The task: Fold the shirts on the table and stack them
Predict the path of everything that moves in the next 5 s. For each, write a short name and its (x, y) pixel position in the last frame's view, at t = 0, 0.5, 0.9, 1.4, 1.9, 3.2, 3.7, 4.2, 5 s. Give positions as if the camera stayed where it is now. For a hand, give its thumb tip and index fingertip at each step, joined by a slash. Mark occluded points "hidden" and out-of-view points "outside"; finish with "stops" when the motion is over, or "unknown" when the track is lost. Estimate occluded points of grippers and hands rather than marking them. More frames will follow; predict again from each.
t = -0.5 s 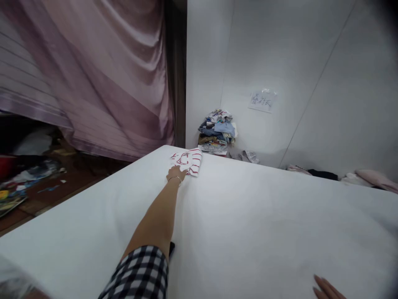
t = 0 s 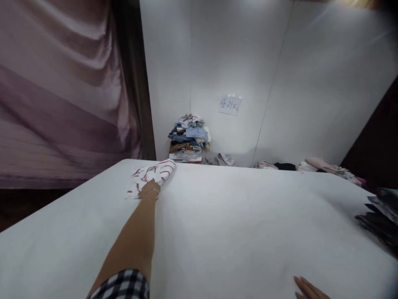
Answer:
white shirt with red stripes: (152, 176) (191, 207) (242, 248) (244, 253) (263, 253) (281, 241) (263, 259) (259, 260) (265, 255)

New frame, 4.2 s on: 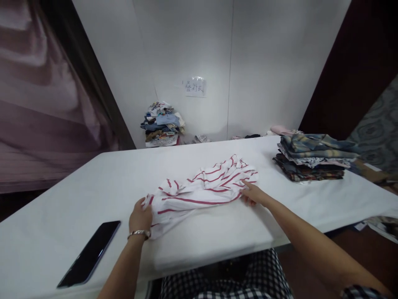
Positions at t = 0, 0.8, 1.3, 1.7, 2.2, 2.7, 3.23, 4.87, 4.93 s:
white shirt with red stripes: (199, 192) (205, 189) (209, 181) (207, 188) (203, 196) (213, 174) (215, 182) (213, 190) (214, 190)
left hand: (150, 203)/(145, 198) (200, 171)/(198, 171) (192, 139)/(190, 141) (193, 156)/(192, 155) (171, 200)/(175, 193) (205, 117)/(200, 112) (186, 201)/(186, 189) unknown
right hand: (239, 191)/(241, 180) (252, 194)/(256, 200) (247, 213)/(245, 218) (239, 175)/(236, 175) (229, 174)/(227, 174) (248, 148)/(252, 142) (265, 194)/(264, 185) (278, 202)/(282, 188) (283, 198)/(289, 185)

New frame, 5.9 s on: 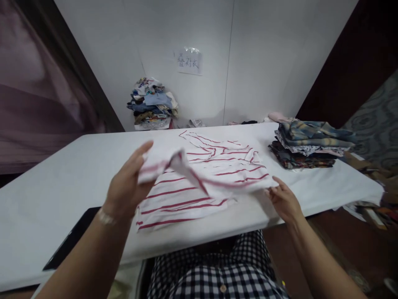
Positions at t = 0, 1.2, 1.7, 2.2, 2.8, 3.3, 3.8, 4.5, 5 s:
right hand: (272, 187)/(273, 176) (211, 157)/(210, 158) (343, 178)/(344, 171) unknown

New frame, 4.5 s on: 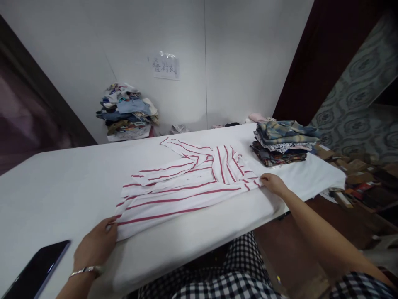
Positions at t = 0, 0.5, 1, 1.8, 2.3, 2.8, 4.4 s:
left hand: (116, 221)/(116, 221) (152, 216)/(149, 202) (152, 219)/(148, 204) (144, 213)/(144, 203) (175, 208)/(171, 202) unknown
right hand: (262, 179)/(260, 180) (232, 155)/(230, 154) unknown

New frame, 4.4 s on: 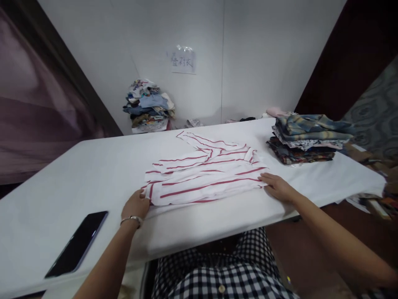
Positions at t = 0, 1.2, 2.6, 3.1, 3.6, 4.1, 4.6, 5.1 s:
left hand: (145, 198)/(146, 189) (157, 213)/(166, 199) (176, 160)/(175, 158) (188, 181)/(187, 176) (188, 180)/(187, 175) (188, 180)/(188, 176) (176, 176)/(172, 169) (177, 178)/(171, 172)
right hand: (266, 186)/(258, 178) (255, 191)/(248, 186) (246, 165)/(242, 161) (250, 159)/(253, 162) unknown

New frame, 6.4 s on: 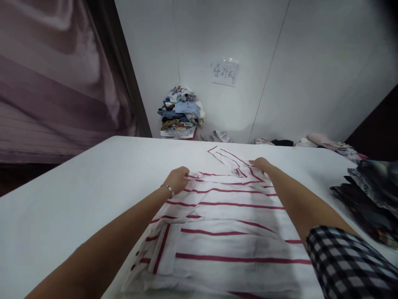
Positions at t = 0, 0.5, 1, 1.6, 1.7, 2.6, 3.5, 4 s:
white shirt with red stripes: (224, 220) (226, 219) (241, 238) (248, 247) (257, 250) (253, 259) (255, 246) (252, 243)
left hand: (185, 180)/(189, 177) (186, 187)/(185, 188) (175, 209)/(176, 212) (172, 209)/(173, 211) (171, 213)/(172, 216) outside (216, 278)/(218, 262) (205, 210)/(202, 209)
right hand: (248, 163)/(254, 166) (244, 149)/(244, 149) (326, 290)/(313, 278) (354, 277)/(335, 271) outside/(390, 244) outside (331, 226)/(318, 225) (308, 210)/(298, 206)

